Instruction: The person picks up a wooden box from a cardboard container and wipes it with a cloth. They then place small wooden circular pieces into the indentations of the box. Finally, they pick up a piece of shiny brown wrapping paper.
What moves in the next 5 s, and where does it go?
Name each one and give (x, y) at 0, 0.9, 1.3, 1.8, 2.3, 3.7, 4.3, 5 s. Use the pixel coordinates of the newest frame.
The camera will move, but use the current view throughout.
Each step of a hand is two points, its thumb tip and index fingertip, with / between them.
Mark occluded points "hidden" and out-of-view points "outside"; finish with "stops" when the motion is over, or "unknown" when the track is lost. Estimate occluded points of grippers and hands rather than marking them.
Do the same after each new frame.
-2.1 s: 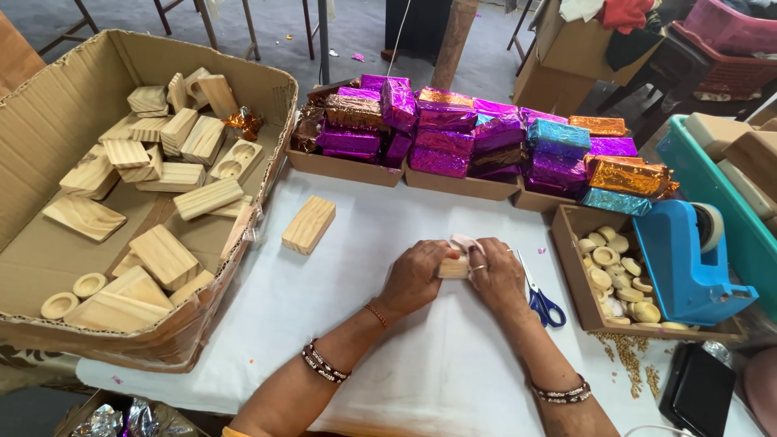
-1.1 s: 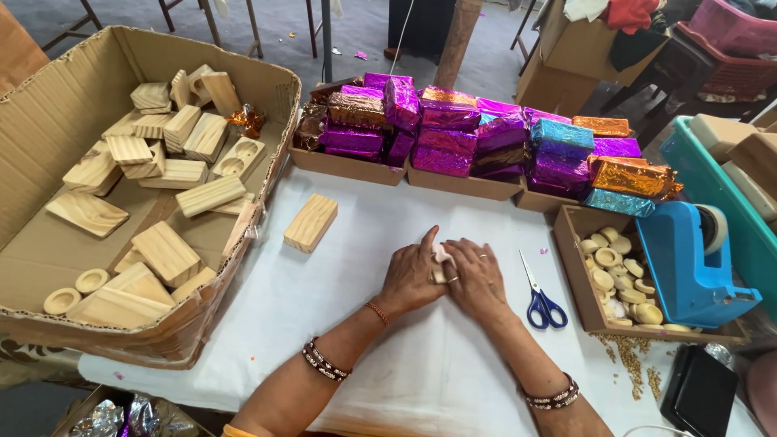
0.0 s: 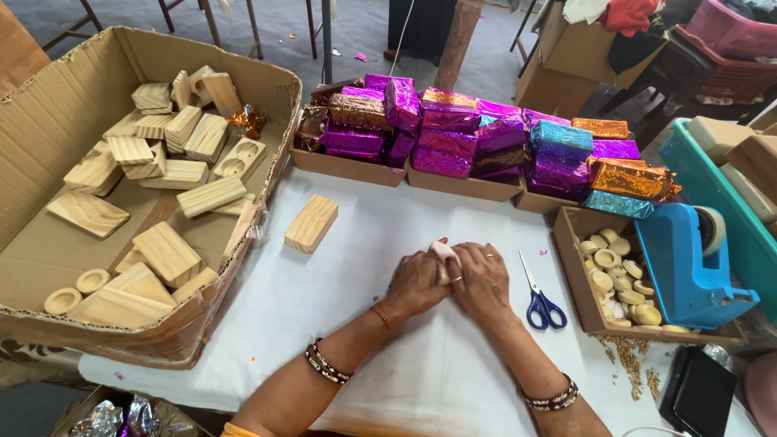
wooden box with swivel lid: (444, 271) (450, 272) (462, 271) (453, 270) (463, 265) (461, 259) (452, 263) (445, 267)
pale pink cloth: (444, 252) (453, 251) (491, 240) (456, 250) (501, 236) (489, 239) (463, 244) (449, 250)
left hand: (456, 289)/(445, 240) (459, 291)/(441, 268) (458, 292)/(443, 268) (461, 289)/(444, 272) (456, 264)/(439, 246) (454, 284)/(445, 257) (453, 283)/(445, 259) (451, 282)/(443, 266)
right hand: (450, 257)/(453, 250) (460, 254)/(461, 249) (494, 243)/(494, 233) (461, 252)/(462, 248) (508, 237)/(506, 231) (496, 239)/(494, 237) (470, 244)/(469, 237) (456, 254)/(455, 243)

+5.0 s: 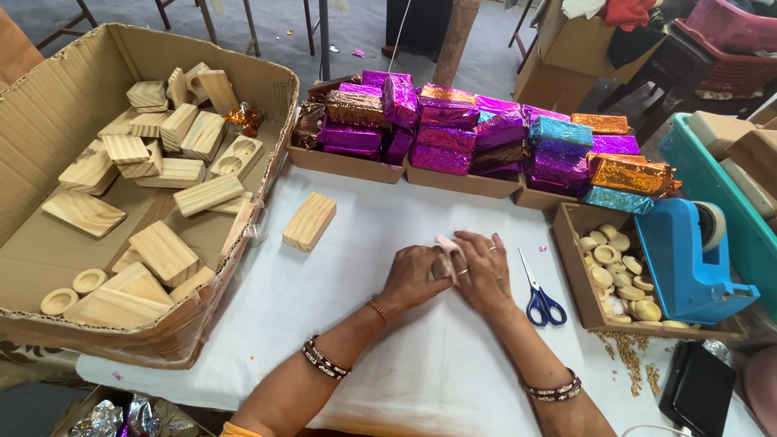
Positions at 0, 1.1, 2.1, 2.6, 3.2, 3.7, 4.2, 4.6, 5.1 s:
wooden box with swivel lid: (444, 265) (455, 253) (450, 263) (455, 262) (450, 263) (442, 269) (457, 259) (445, 261) (447, 264)
pale pink cloth: (448, 248) (478, 240) (464, 249) (480, 245) (461, 249) (440, 258) (492, 238) (458, 249) (462, 253)
left hand: (451, 279)/(442, 264) (456, 295)/(448, 232) (456, 284)/(444, 259) (450, 285)/(439, 260) (458, 282)/(440, 264) (451, 279)/(441, 260) (457, 275)/(443, 250) (455, 273)/(444, 252) (452, 270)/(448, 252)
right hand: (455, 252)/(454, 241) (482, 239)/(482, 232) (459, 251)/(462, 238) (487, 240)/(482, 239) (469, 248)/(468, 244) (444, 261)/(442, 243) (496, 235)/(496, 230) (464, 248)/(460, 238) (460, 252)/(463, 241)

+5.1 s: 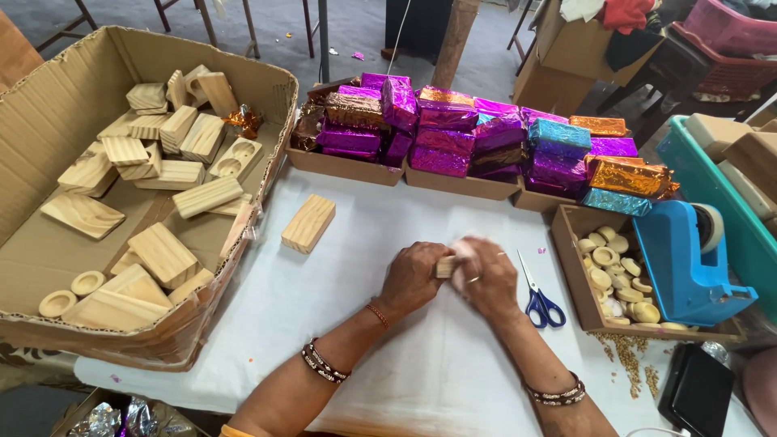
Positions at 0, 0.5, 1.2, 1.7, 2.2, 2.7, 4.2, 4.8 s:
wooden box with swivel lid: (448, 266) (454, 257) (455, 259) (454, 274) (453, 273) (467, 272) (463, 256) (460, 251)
pale pink cloth: (463, 255) (484, 245) (482, 247) (461, 244) (460, 259) (495, 240) (530, 253) (530, 253)
left hand: (452, 271)/(449, 253) (448, 273)/(439, 250) (448, 272)/(430, 230) (455, 298)/(448, 238) (461, 295)/(450, 238) (463, 295)/(452, 235) (458, 287)/(453, 239) (458, 279)/(449, 237)
right hand: (461, 254)/(463, 243) (480, 241)/(481, 242) (480, 244)/(482, 241) (463, 248)/(466, 244) (458, 256)/(465, 244) (500, 236)/(493, 233) (458, 262)/(479, 231) (475, 249)/(476, 231)

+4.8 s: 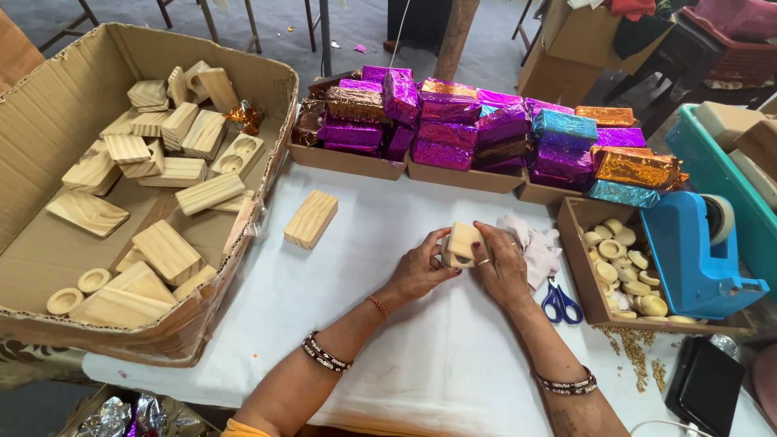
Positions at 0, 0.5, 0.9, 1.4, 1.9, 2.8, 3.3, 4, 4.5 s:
wooden box with swivel lid: (461, 245) (456, 260) (457, 245) (449, 252) (445, 260) stops
small round wooden cup: hidden hidden hidden hidden hidden hidden hidden (627, 244) (510, 246)
small round wooden cup: hidden hidden hidden hidden hidden hidden hidden (637, 232) (510, 231)
left hand: (459, 273)/(450, 231) (450, 256)/(448, 244) (444, 247)/(440, 237) (440, 244)/(433, 219) (442, 241)/(452, 239) (428, 234)/(436, 232) stops
right hand: (477, 242)/(478, 224) (450, 270)/(460, 233) (476, 241)/(491, 224) (446, 259)/(472, 225) (473, 250)/(479, 221) (585, 259)/(598, 244) (585, 263)/(608, 253) (648, 221)/(630, 229) (525, 218)/(507, 232)

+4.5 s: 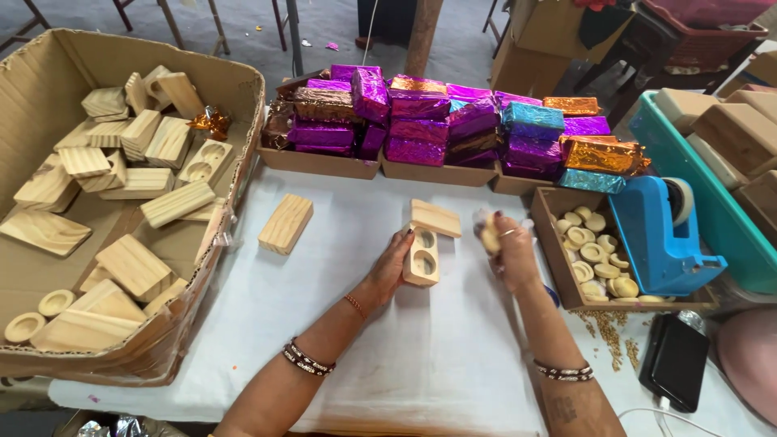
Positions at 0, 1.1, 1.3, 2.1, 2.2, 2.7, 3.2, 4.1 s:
small round wooden cup: (490, 240) (421, 259) (418, 259) (418, 260) (418, 261) (422, 267) (425, 275) (427, 276)
small round wooden cup: (489, 226) hidden hidden (474, 228) (474, 227) (473, 223) (446, 244) (439, 247)
left hand: (411, 232)/(418, 228) (406, 228)/(419, 227) (405, 227)/(417, 226) (406, 228)/(417, 227) (407, 227)/(418, 227) (413, 233)/(422, 230) (423, 238)/(427, 231) (427, 242)/(428, 232)
right hand: (503, 212)/(486, 226) (430, 262)/(429, 246) (433, 263)/(424, 250) (485, 219)/(470, 211) (474, 234)/(467, 209) (487, 217)/(460, 217) (446, 244)/(447, 243) (439, 252)/(448, 242)

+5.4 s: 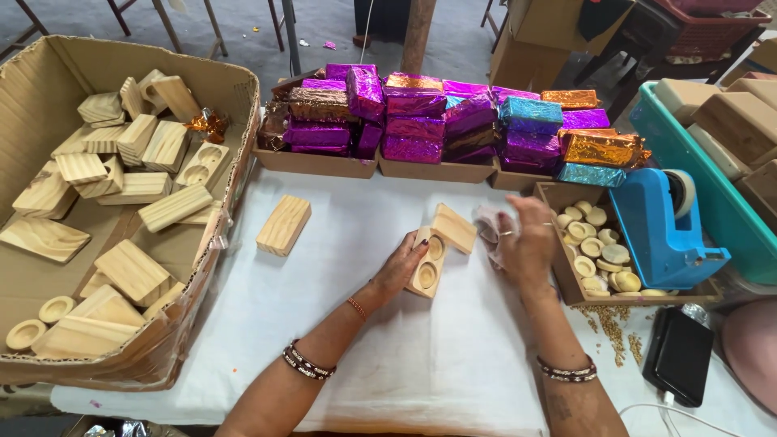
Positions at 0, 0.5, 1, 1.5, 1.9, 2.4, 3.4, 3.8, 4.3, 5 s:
left hand: (425, 241)/(431, 237) (423, 237)/(425, 225) (435, 261)/(412, 228) (434, 274)/(426, 235) (432, 275)/(425, 231) (439, 269)/(430, 243) (405, 229)/(394, 215) (410, 223)/(398, 206) (389, 324)/(369, 279) outside
right hand: (499, 215)/(511, 198) (457, 243)/(459, 240) (442, 255)/(445, 252) (439, 252)/(434, 233) (484, 234)/(484, 225) (435, 262)/(439, 228) (480, 226)/(481, 214) (509, 208)/(494, 205) (493, 198)/(479, 210) (482, 196)/(485, 203)

